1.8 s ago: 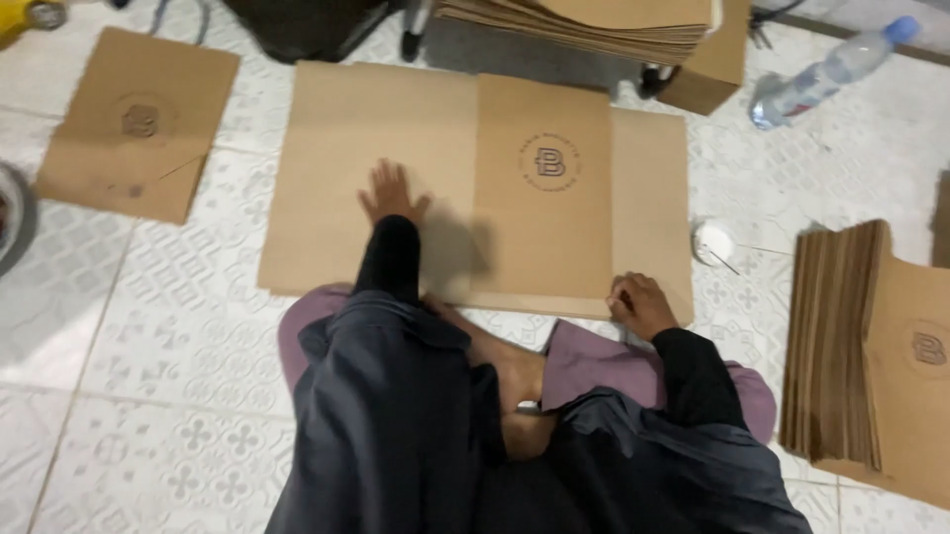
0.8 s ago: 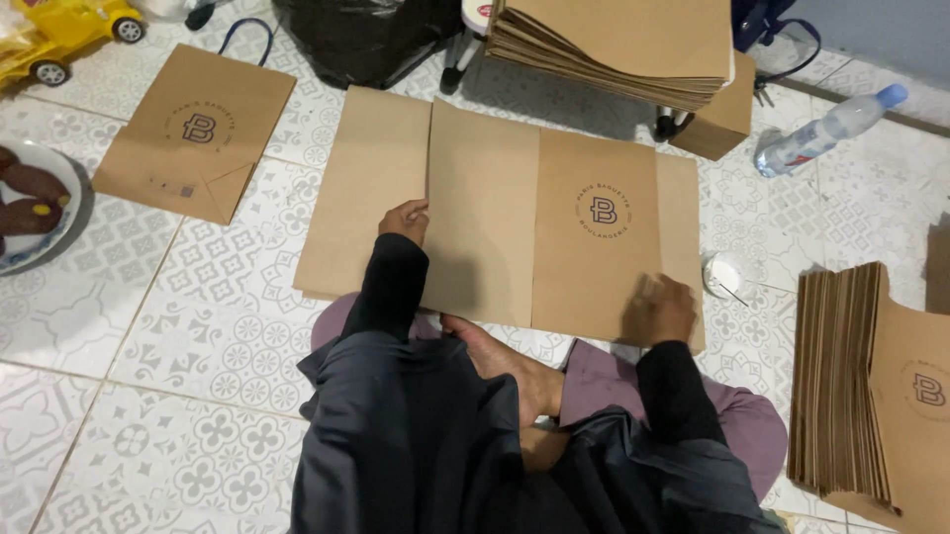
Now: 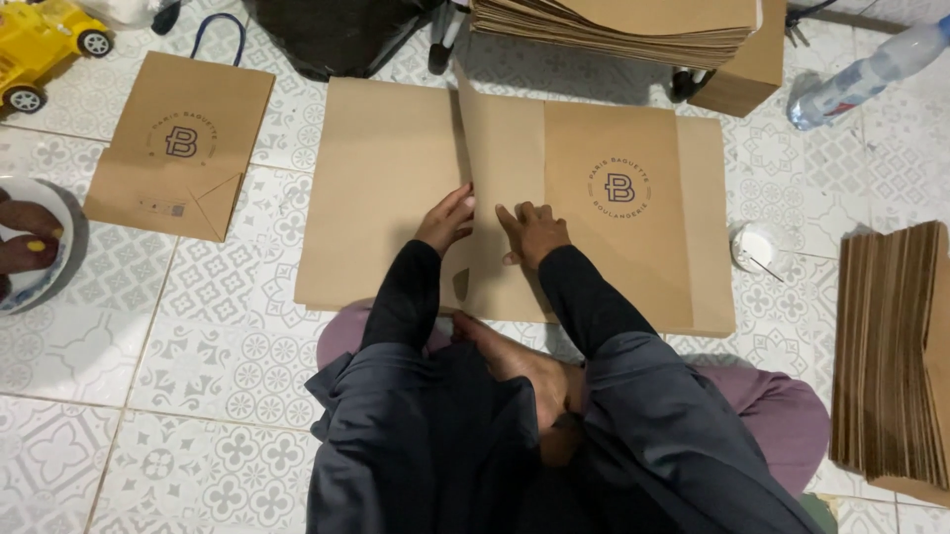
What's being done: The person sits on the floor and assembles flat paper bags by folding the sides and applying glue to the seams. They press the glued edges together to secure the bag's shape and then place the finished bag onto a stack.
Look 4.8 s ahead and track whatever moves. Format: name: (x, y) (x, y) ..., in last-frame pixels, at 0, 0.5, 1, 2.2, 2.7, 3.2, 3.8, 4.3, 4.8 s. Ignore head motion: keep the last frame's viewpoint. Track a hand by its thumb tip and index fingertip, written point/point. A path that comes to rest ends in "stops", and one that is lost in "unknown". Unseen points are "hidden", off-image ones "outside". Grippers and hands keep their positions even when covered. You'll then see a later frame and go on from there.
brown paper bag sheet with logo: (551, 209) (551, 204) (554, 202) (587, 208) (587, 205) (587, 203) stops
left hand: (474, 201)/(469, 185) (466, 167)/(460, 174) (483, 142)/(482, 148) (525, 206)/(517, 169) (536, 160)/(527, 123) (539, 141)/(526, 108) (538, 132)/(526, 101) (536, 128)/(522, 97) (529, 124)/(518, 97)
right hand: (501, 260)/(498, 211) (504, 260)/(503, 214) (507, 257)/(495, 203) (533, 234)/(540, 203) (530, 231)/(539, 196) stops

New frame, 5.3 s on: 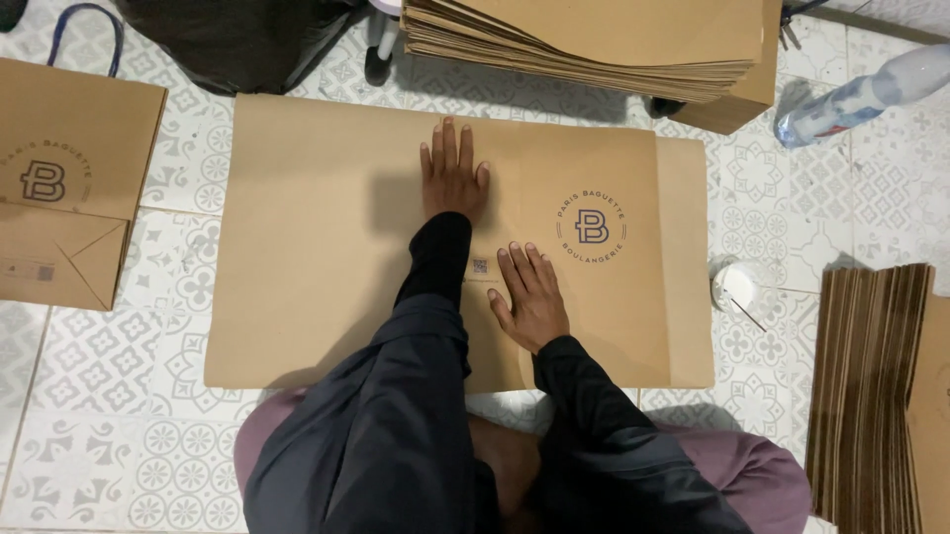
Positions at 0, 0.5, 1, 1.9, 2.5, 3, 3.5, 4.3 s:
brown paper bag sheet with logo: (555, 252) (564, 251) (571, 245) (575, 241) stops
left hand: (486, 163)/(467, 128) (482, 199)/(454, 161) (488, 240)/(451, 199) (491, 263)/(455, 222) (502, 284)/(456, 239) (507, 283)/(456, 240) stops
right hand: (490, 293)/(500, 252) (497, 291)/(508, 250) (512, 288)/(516, 246) (530, 328)/(519, 244) (539, 328)/(517, 239) (533, 320)/(516, 237) (548, 295)/(536, 241) (543, 320)/(530, 271)

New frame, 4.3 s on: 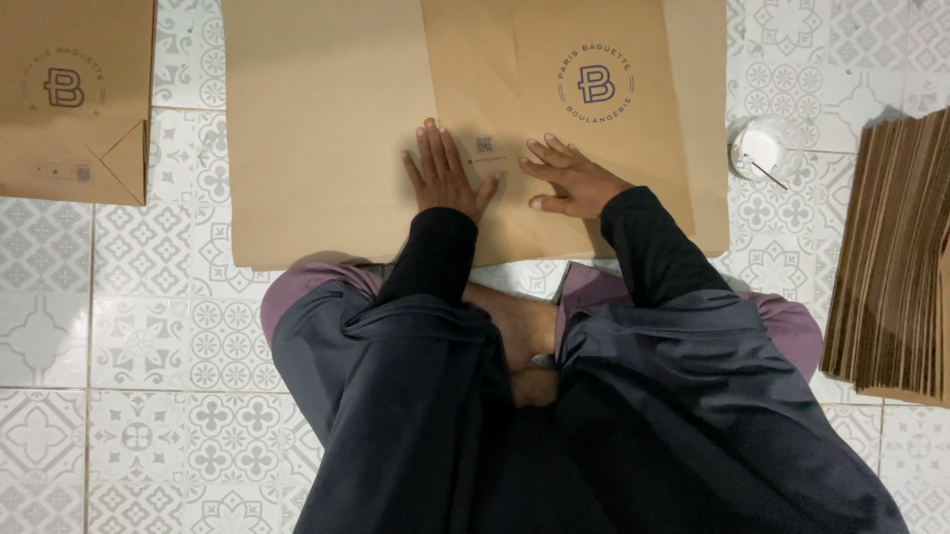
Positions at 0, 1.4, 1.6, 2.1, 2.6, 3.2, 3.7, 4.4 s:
thin glue brush: (769, 175) (769, 175) (769, 175) (769, 175) (775, 170) (782, 169) (788, 176) (792, 178)
left hand: (498, 174)/(443, 130) (502, 281)/(471, 266) (500, 279)/(476, 256) (481, 272)/(465, 253) (466, 249)/(446, 216) (475, 218)/(454, 183) (538, 202)/(506, 128) (545, 200)/(503, 118)
right hand: (533, 209)/(520, 163) (526, 221)/(518, 158) (529, 222)/(518, 156) (536, 220)/(523, 153) (762, 170)/(771, 153) (801, 178)/(802, 171) (803, 190)/(805, 178) (802, 186)/(807, 183)

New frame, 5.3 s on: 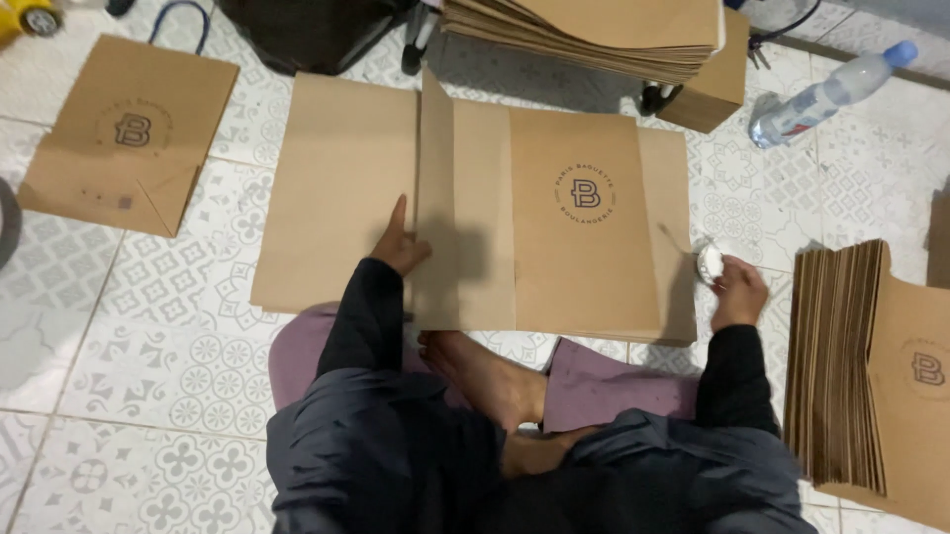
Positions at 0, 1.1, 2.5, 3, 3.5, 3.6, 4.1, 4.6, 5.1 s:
brown paper bag sheet with logo: (531, 220) (550, 246) (541, 251) (545, 247) (547, 240) (548, 238) stops
thin glue brush: (702, 258) (563, 146) (565, 216) (563, 254) (568, 286) (570, 292) (572, 322) (573, 339) (574, 338)
left hand: (429, 244)/(403, 196) (462, 262)/(462, 227) (474, 258)/(467, 228) (477, 255)/(462, 232) (481, 248)/(463, 228) (482, 247)/(464, 225) (487, 242)/(466, 217) (473, 240)/(474, 214) (475, 239)/(472, 213)
right hand: (724, 268)/(721, 260) (586, 147)/(578, 148) (585, 210)/(579, 210) (588, 249)/(581, 248) (591, 283)/(584, 282) (592, 289)/(586, 288) (598, 321)/(589, 321) (600, 340)/(589, 338) (600, 338)/(590, 336)

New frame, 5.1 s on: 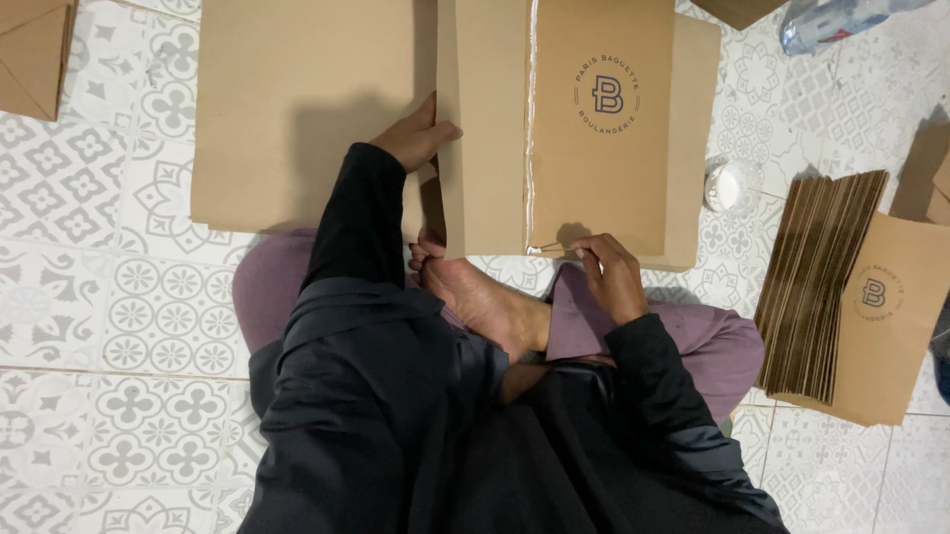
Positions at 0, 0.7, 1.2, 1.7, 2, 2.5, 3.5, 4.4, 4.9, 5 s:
brown paper bag sheet with logo: (546, 122) (544, 121) (536, 124) (531, 123) (530, 119) (529, 115) (534, 121) (553, 147) (547, 141) (552, 139)
thin glue brush: (554, 248) (553, 208) (541, 174) (544, 130) (547, 94) (547, 35) outside (726, 184) (727, 215) (727, 215)
left hand: (456, 126)/(450, 92) (454, 129)/(443, 95) (460, 135)/(441, 99) (462, 136)/(444, 104) (464, 134)/(449, 99) (462, 136)/(455, 97) (457, 148)/(447, 113) (485, 153)/(458, 113) (492, 156)/(457, 93) (502, 154)/(460, 86)
right hand: (584, 249)/(574, 246) (582, 209)/(573, 206) (572, 176)/(564, 170) (576, 135)/(569, 128) (579, 103)/(571, 95) (580, 46)/(572, 38) (583, 6)/(574, 0) (733, 193)/(735, 189) (723, 194)/(740, 180) (696, 163)/(712, 140)

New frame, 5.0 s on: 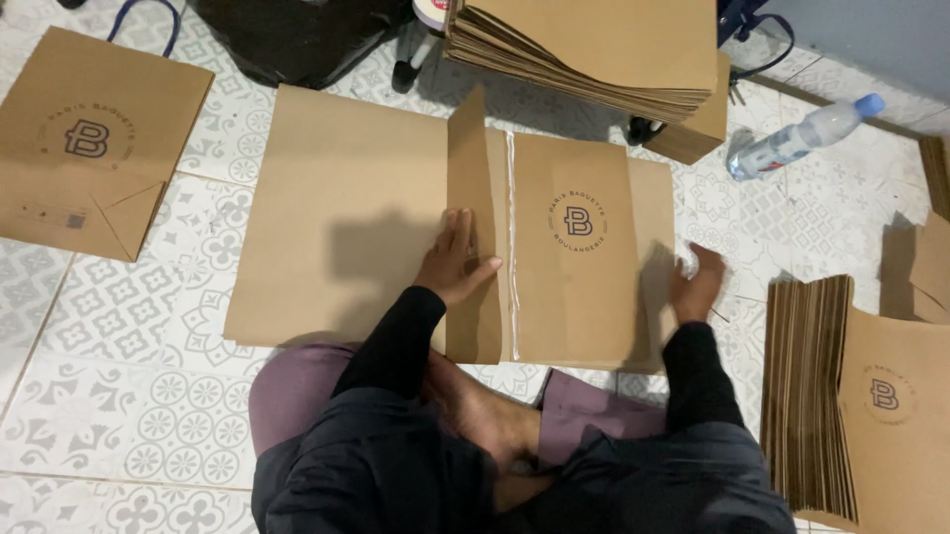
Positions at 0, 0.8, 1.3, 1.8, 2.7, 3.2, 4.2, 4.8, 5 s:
brown paper bag sheet with logo: (542, 246) (534, 243) (532, 243) (559, 259) (557, 271) (547, 259) (541, 246) stops
left hand: (501, 259)/(466, 210) (508, 261)/(475, 208) (509, 268)/(477, 212) (512, 271)/(481, 222) (509, 285)/(475, 230) (493, 283)/(475, 237) (471, 202)/(457, 171) (469, 195)/(457, 166) (470, 174)/(459, 144)
right hand: (678, 263)/(688, 243) (530, 154)/(513, 139) (561, 151)/(553, 124) (727, 311)/(732, 293) (714, 334)/(717, 331) (655, 313)/(662, 296) (487, 279)/(493, 241) (477, 157)/(491, 130) (478, 158)/(491, 131)

